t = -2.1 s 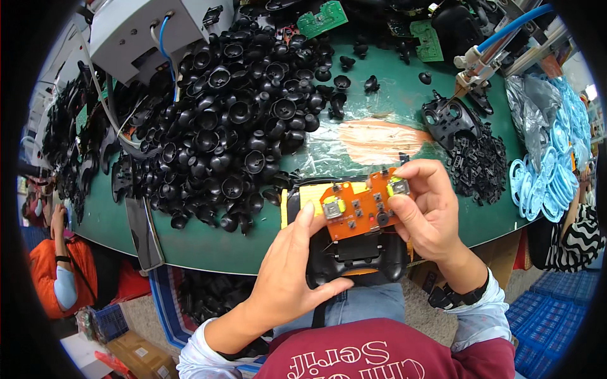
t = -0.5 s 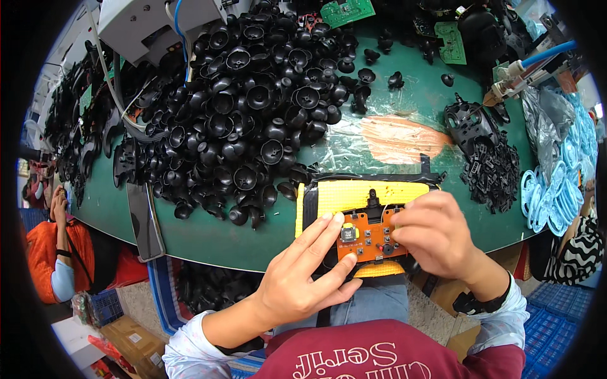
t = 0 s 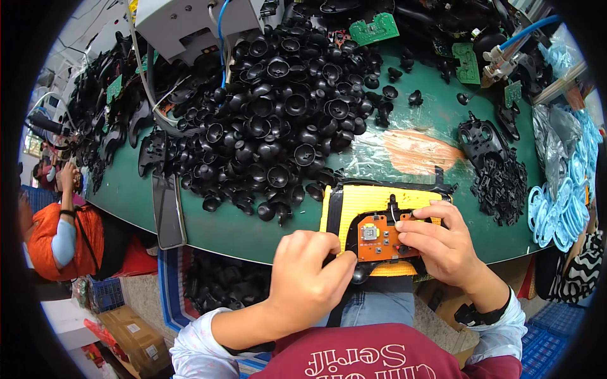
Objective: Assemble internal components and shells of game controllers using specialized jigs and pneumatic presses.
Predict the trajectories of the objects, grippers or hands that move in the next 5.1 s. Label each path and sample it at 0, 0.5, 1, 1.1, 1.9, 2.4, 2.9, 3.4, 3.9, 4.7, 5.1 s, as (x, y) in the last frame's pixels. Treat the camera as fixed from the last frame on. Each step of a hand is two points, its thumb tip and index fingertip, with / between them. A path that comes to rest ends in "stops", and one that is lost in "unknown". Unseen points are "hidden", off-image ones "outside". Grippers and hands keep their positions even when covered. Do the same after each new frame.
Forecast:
orange circuit board: (387, 238) (386, 238) (394, 236) (394, 236) (394, 236) (394, 236) (394, 236) (396, 234) (395, 235) (402, 225) (402, 225)
black controller back shell: (384, 248) (383, 248) (393, 248) (393, 248) (393, 248) (393, 248) (393, 248) (397, 247) (394, 247) (402, 239) (402, 239)
black thumbstick cap: hidden hidden (284, 174) (275, 195) (360, 239) (368, 237) (369, 241) (367, 236) (350, 230) (380, 225) (378, 222)
black thumbstick cap: hidden hidden (364, 124) (415, 160) (418, 229) (416, 231) (416, 233) (414, 229) (420, 224) (425, 221) (423, 220)
left hand: (344, 265)/(350, 256) (320, 180)/(308, 170) (291, 185)/(281, 184) (284, 200)/(275, 193) (361, 253)/(362, 230) (367, 251)/(368, 229) (365, 256)/(375, 228) (369, 246)/(370, 227) (355, 245)/(348, 222) (377, 240)/(376, 220) (375, 235)/(374, 215)
right hand: (413, 246)/(405, 236) (413, 236)/(408, 222) (384, 129)/(378, 121) (427, 164)/(421, 150) (423, 242)/(432, 231) (423, 243)/(427, 232) (423, 247)/(423, 232) (420, 242)/(423, 229) (421, 250)/(422, 214) (406, 256)/(419, 200) (406, 256)/(420, 201)

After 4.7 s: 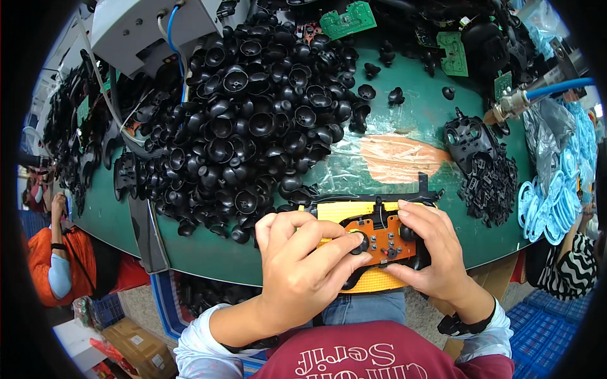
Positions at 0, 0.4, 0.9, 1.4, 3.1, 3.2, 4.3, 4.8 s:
black controller back shell: (383, 254) (383, 254) (381, 256) (382, 256) (383, 256) (384, 260) (341, 270) (373, 261)
black thumbstick cap: (358, 243) (357, 239) (353, 241) (354, 246) (349, 239) stops
black controller front shell: (468, 139) (468, 139) (468, 139) (468, 139) (504, 177) (509, 180) (401, 248) (377, 249)
left hand: (357, 257)/(354, 240) (355, 251)/(351, 234) (348, 255)/(354, 235) (352, 256)/(362, 238) (372, 270)/(381, 235) (374, 272)/(383, 235) (342, 282)/(327, 219) (353, 275)/(342, 220)
right hand: (389, 266)/(401, 214) (389, 266)/(402, 215) (386, 267)/(399, 217) (385, 267)/(399, 216) (510, 192)/(510, 190) (516, 201)/(516, 198) (420, 262)/(447, 208) (391, 271)/(406, 221)

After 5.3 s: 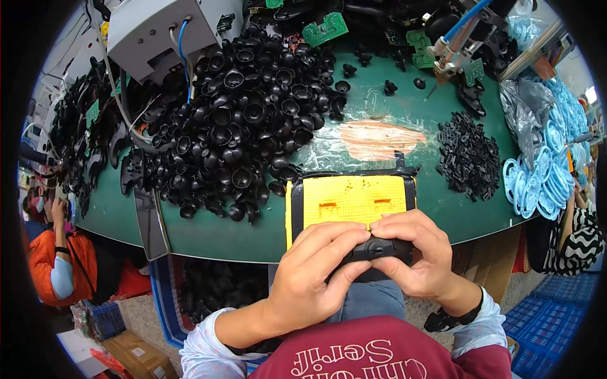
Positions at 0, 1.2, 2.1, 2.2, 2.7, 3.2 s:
black controller back shell: (372, 244) (354, 219) (364, 195) (367, 196) (367, 191) (367, 218)
black controller front shell: (372, 254) (354, 233) (364, 208) (367, 209) (368, 205) (373, 229)
left hand: (361, 267)/(363, 232) (338, 256)/(334, 225) (348, 223)/(345, 194) (350, 224)/(346, 196) (348, 218)/(345, 190) (367, 260)/(383, 230)
right hand: (369, 260)/(376, 227) (373, 239)/(378, 216) (380, 218)/(388, 193) (381, 214)/(389, 195) (389, 213)/(390, 183) (509, 81)/(527, 45)

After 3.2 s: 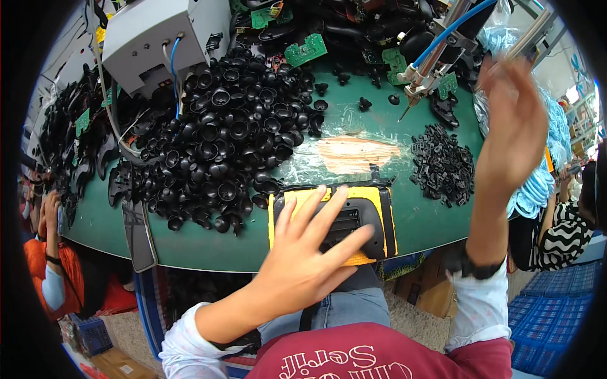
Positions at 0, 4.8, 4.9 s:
black controller back shell: (349, 227) (338, 220) (327, 214)
black controller front shell: (355, 237) (336, 208) (325, 202)
pneumatic screwdriver with blue hose: (436, 59) hidden (442, 26)
left hand: (350, 268)/(365, 238) (301, 219)/(310, 209) (300, 216)/(311, 202)

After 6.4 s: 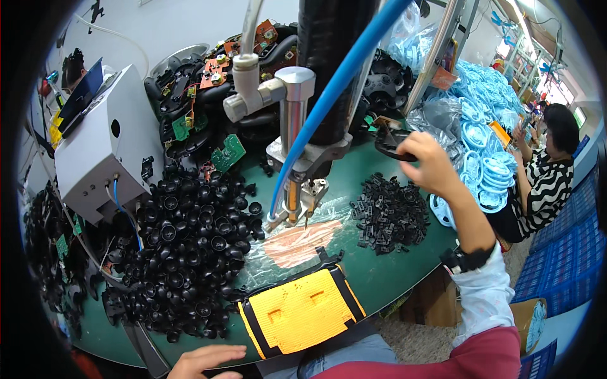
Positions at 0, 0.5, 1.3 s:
black controller back shell: (396, 144) (372, 318) (295, 318)
green and orange circuit board: (384, 123) (311, 308) (266, 317)
left hand: (238, 375)/(241, 353) (298, 323)/(306, 293) (249, 325)/(264, 310)
right hand: (402, 166)/(401, 155) (422, 330)/(412, 333) (327, 358)/(307, 351)

